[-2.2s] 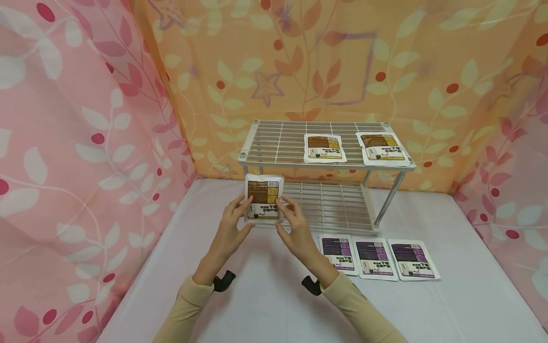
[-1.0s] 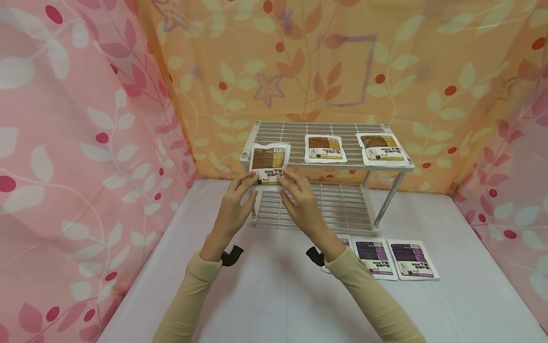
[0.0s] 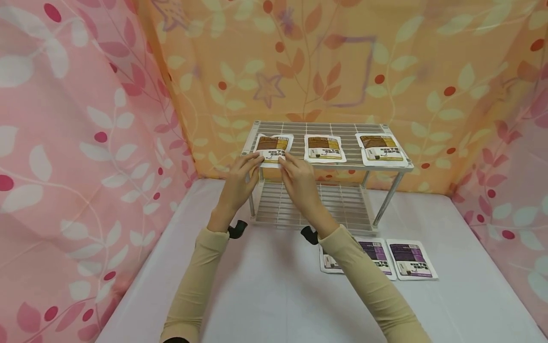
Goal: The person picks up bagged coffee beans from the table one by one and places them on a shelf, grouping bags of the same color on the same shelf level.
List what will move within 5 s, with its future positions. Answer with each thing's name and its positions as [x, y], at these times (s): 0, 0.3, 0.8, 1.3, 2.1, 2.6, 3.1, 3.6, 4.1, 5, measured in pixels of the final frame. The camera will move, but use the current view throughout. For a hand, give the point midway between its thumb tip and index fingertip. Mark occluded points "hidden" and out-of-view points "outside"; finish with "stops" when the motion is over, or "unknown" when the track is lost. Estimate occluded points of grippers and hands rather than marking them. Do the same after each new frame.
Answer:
left hand: [260, 163] [259, 160] [259, 157] [259, 158] [264, 163] [270, 173] [273, 183] [288, 198] [302, 216] [317, 243]
right hand: [278, 164] [277, 161] [276, 158] [276, 158] [278, 165] [289, 174] [306, 187] [321, 197] [332, 211] [347, 236]

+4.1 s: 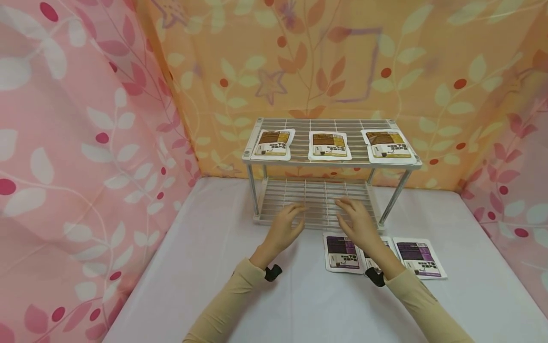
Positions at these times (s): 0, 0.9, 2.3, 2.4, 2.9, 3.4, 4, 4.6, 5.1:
white and purple coffee bag: [342, 252] [342, 252] [340, 251] [340, 251] [339, 252] [336, 247] [330, 237] [321, 230] [314, 225]
left hand: [306, 215] [322, 243] [331, 255] [331, 255] [332, 255] [329, 254] [321, 248] [312, 243] [303, 238]
right hand: [337, 210] [353, 235] [353, 251] [352, 251] [350, 252] [348, 252] [341, 248] [331, 242] [323, 237]

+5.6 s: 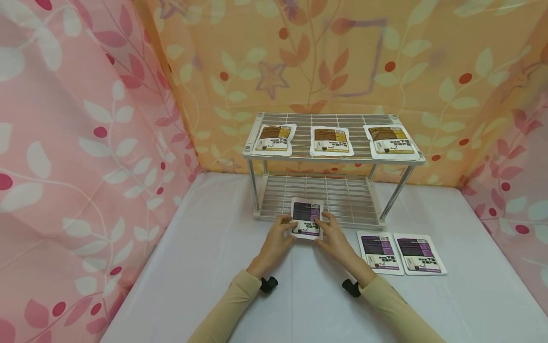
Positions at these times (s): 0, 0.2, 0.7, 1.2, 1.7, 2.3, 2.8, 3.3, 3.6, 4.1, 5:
white and purple coffee bag: [307, 219] [303, 217] [294, 213] [288, 209] [283, 205] [280, 203] stops
left hand: [295, 231] [292, 231] [283, 226] [277, 222] [274, 217] [275, 214] [275, 213] [276, 213] [277, 212] [291, 213] [316, 226]
right hand: [315, 230] [311, 230] [302, 227] [294, 223] [290, 218] [285, 215] [285, 214] [285, 214] [289, 213] [302, 211] [324, 216]

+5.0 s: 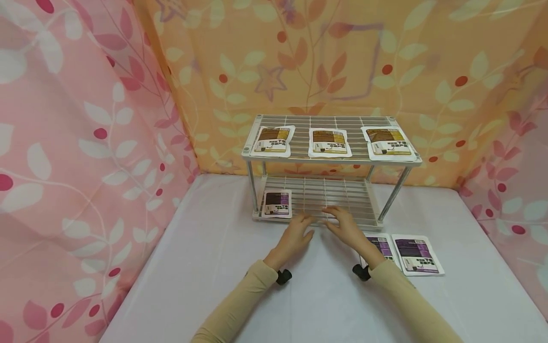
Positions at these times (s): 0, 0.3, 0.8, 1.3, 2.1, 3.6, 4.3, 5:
white and purple coffee bag: [380, 252] [380, 252] [380, 252] [380, 252] [380, 252] [366, 246] [347, 233] [334, 227]
left hand: [315, 227] [322, 232] [331, 240] [343, 246] [362, 256] [356, 252] [337, 243] [322, 237]
right hand: [323, 217] [332, 221] [346, 226] [362, 235] [381, 245] [373, 245] [355, 239] [341, 238]

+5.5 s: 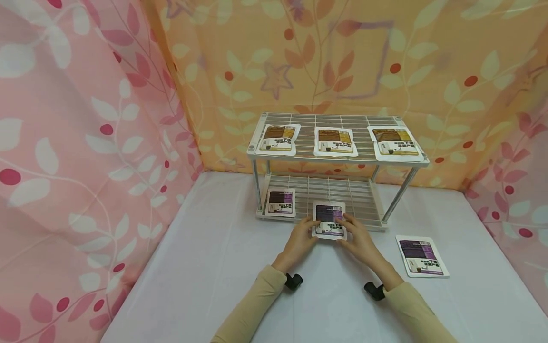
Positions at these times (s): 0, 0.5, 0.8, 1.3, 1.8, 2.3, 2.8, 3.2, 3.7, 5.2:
white and purple coffee bag: [329, 220] [323, 214] [321, 210] [320, 207] stops
left hand: [318, 231] [311, 223] [310, 221] [310, 217] [308, 216] [308, 215] [310, 214] [319, 214] [334, 220] [373, 247]
right hand: [337, 232] [332, 225] [329, 221] [328, 217] [327, 216] [326, 215] [329, 216] [336, 219] [353, 224] [405, 231]

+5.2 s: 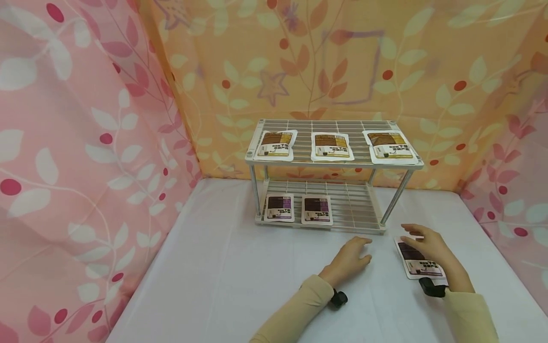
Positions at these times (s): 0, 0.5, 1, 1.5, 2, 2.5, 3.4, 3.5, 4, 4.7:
white and purple coffee bag: [420, 259] [420, 259] [420, 259] [418, 258] [415, 258] [408, 257] [389, 246] [386, 245] [374, 241] [365, 236]
left hand: [372, 249] [389, 260] [402, 267] [409, 269] [410, 268] [401, 263] [381, 256] [378, 255] [367, 254] [357, 250]
right hand: [403, 233] [418, 237] [428, 244] [429, 247] [427, 252] [420, 254] [401, 254] [398, 253] [387, 251] [376, 246]

